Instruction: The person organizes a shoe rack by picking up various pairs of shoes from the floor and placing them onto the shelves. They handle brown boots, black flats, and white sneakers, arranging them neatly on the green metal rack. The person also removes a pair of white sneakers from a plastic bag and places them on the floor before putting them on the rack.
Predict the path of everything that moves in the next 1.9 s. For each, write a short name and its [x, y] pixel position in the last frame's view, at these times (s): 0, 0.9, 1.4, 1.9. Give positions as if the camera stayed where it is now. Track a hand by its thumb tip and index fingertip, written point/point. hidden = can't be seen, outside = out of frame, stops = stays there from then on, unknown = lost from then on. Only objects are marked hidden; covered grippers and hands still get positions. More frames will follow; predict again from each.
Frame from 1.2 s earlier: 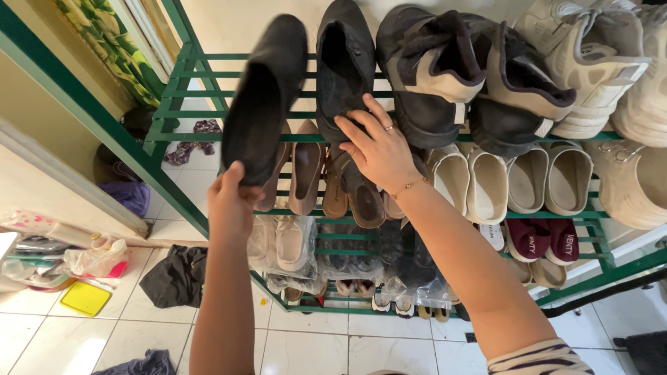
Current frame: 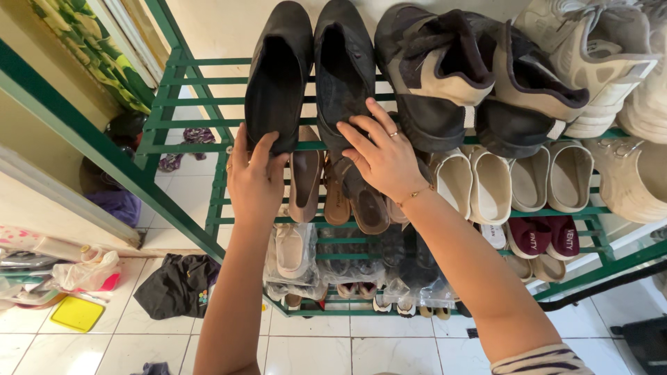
left hand: [284, 154]/[272, 133] [346, 233]/[338, 234] [370, 224]/[370, 228] [370, 215]/[374, 215]
right hand: [345, 151]/[338, 126] [402, 195]/[439, 176] [414, 194]/[430, 182] [409, 192]/[423, 183]

